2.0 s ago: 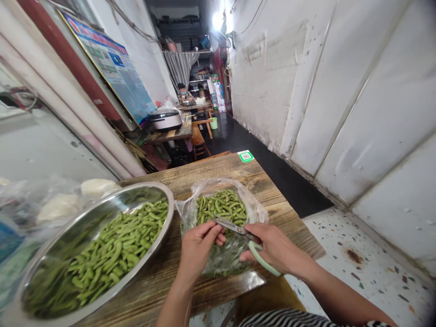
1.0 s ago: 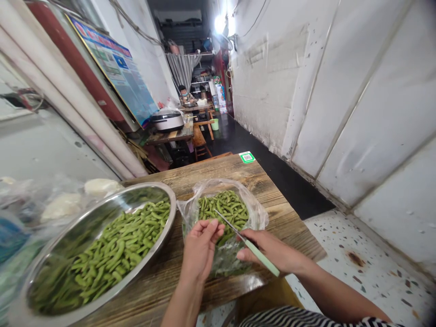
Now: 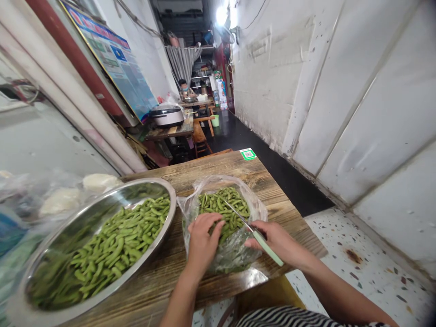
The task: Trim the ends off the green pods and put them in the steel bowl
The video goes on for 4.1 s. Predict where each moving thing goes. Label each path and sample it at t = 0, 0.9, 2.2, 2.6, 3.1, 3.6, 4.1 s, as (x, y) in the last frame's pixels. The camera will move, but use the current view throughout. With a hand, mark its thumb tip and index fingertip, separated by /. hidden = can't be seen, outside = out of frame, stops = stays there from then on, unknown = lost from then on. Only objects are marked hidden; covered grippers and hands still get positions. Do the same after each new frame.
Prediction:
scissors with pale green handles: (254, 233) (249, 240) (253, 229) (253, 232) (251, 234) (248, 236) (246, 235)
left hand: (224, 222)/(226, 220) (226, 226)/(225, 223) (164, 220)/(153, 210) (225, 227)/(228, 224) (222, 221)/(221, 215) stops
right hand: (246, 243)/(249, 238) (241, 255)/(247, 246) (244, 238)/(249, 234) (245, 240)/(250, 238) (243, 246)/(249, 238) (239, 255)/(247, 241) (240, 247)/(248, 243)

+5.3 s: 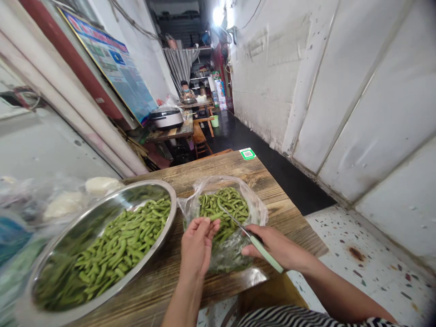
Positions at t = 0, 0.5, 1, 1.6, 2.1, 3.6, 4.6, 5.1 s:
left hand: (212, 218)/(206, 220) (217, 220)/(212, 223) (168, 218)/(157, 209) (215, 222)/(215, 219) (221, 223)/(219, 222) (217, 220)/(210, 222) (223, 223)/(228, 222) (223, 225)/(222, 222)
right hand: (243, 252)/(244, 240) (241, 251)/(246, 243) (245, 240)/(255, 239) (242, 254)/(246, 243) (241, 259)/(246, 245) (237, 256)/(239, 250) (243, 246)/(246, 241) (241, 256)/(248, 246)

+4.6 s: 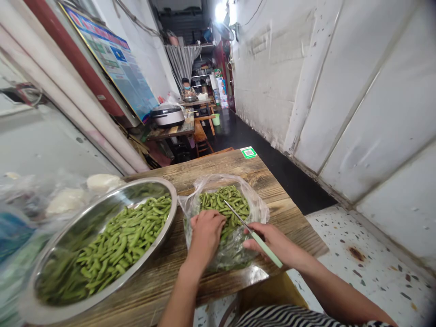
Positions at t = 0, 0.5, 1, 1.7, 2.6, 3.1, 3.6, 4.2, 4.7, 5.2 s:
scissors with pale green handles: (253, 233) (249, 238) (253, 231) (244, 236) (254, 195) (252, 191) (251, 188) (247, 190) stops
green bean pod: hidden (220, 224) (215, 213) (215, 216) hidden hidden hidden hidden hidden hidden
left hand: (223, 221)/(228, 220) (223, 223)/(222, 220) (218, 216)/(217, 208) (215, 215)/(211, 215) (185, 212)/(186, 205) (218, 207)/(214, 197) (211, 212)/(209, 199) (209, 214)/(208, 203) stops
right hand: (242, 245)/(246, 239) (241, 254)/(247, 244) (243, 242)/(247, 237) (234, 251)/(238, 241) (244, 197)/(247, 189) unknown

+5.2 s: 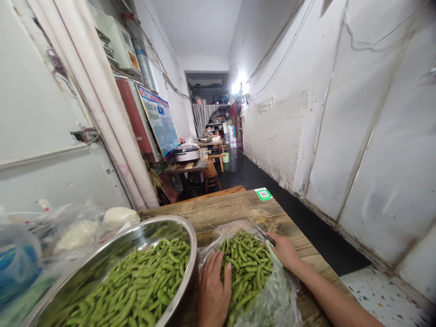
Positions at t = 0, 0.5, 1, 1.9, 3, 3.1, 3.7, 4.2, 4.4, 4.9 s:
scissors with pale green handles: (268, 239) (268, 237) (266, 236) (279, 274) (268, 287) (269, 287) (279, 297) (273, 297) (274, 301) (287, 299)
green bean pod: hidden hidden hidden (236, 267) (237, 272) (237, 273) (239, 270) (238, 272) (239, 278) (219, 270)
left hand: (227, 269)/(224, 253) (228, 268)/(224, 253) (226, 267)/(222, 253) (239, 268)/(239, 258) (242, 271)/(238, 267) (244, 272)/(239, 270) (242, 268)/(235, 270) (243, 271)/(237, 272) (246, 276)/(240, 278) (223, 270)/(217, 268)
right hand: (266, 243)/(263, 238) (266, 242)/(262, 236) (267, 243)/(264, 237) (272, 277)/(268, 265) (264, 313)/(267, 285) (265, 318)/(271, 294) (274, 318)/(273, 297) (267, 322)/(274, 305) (268, 325)/(278, 315) (283, 315)/(286, 313)

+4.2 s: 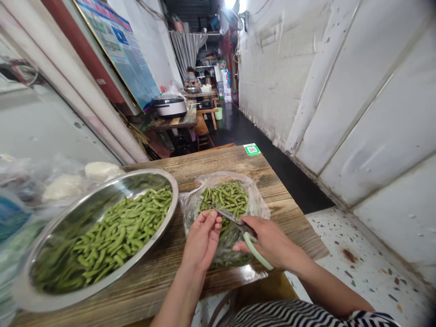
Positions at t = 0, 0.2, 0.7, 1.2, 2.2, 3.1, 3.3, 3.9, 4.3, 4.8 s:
scissors with pale green handles: (243, 229) (244, 231) (256, 229) (256, 222) (246, 228) (246, 229) (246, 229) (250, 224) (252, 222) (245, 219)
green bean pod: (213, 213) (215, 217) (197, 211) hidden hidden hidden hidden hidden hidden hidden
green bean pod: hidden hidden hidden hidden (220, 209) (214, 206) (216, 207) (174, 202) hidden hidden
left hand: (218, 212)/(213, 213) (221, 216)/(216, 217) (200, 212)/(195, 210) (225, 198)/(223, 200) (226, 210)/(222, 208) (217, 206)/(212, 208) (217, 206)/(213, 210) (178, 203)/(173, 197) (216, 203)/(222, 204) (218, 206)/(218, 200)
right hand: (234, 244)/(244, 234) (236, 246)/(247, 239) (250, 239)/(254, 238) (252, 230)/(255, 227) (236, 240)/(239, 229) (237, 241)/(245, 235) (237, 244)/(242, 232) (243, 237)/(252, 233) (246, 235)/(252, 230) (239, 233)/(242, 219)

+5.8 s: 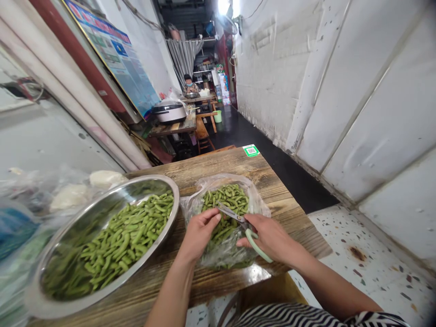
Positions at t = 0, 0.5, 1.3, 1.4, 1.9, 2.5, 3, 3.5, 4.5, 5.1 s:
scissors with pale green handles: (245, 223) (247, 225) (248, 229) (248, 229) (254, 222) (258, 221) (250, 223) (248, 221) (256, 231) (248, 235)
green bean pod: (217, 213) (221, 217) (216, 209) (216, 209) (167, 213) hidden hidden hidden hidden hidden
green bean pod: hidden hidden hidden hidden hidden hidden (221, 216) (221, 218) (205, 207) (220, 212)
left hand: (223, 216)/(224, 210) (226, 219)/(227, 214) (219, 211)/(214, 210) (219, 212)/(214, 212) (180, 207)/(174, 201) (224, 215)/(229, 210) (227, 217)/(230, 216) (226, 220)/(230, 215) (212, 209)/(209, 206) (222, 217)/(217, 217)
right hand: (238, 242)/(244, 225) (239, 240)/(248, 231) (240, 242)/(243, 234) (240, 241)/(244, 236) (246, 233)/(251, 231) (249, 231)/(256, 229) (244, 245)/(247, 224) (246, 241)/(248, 215) (249, 243)/(244, 238) (240, 240)/(241, 246)

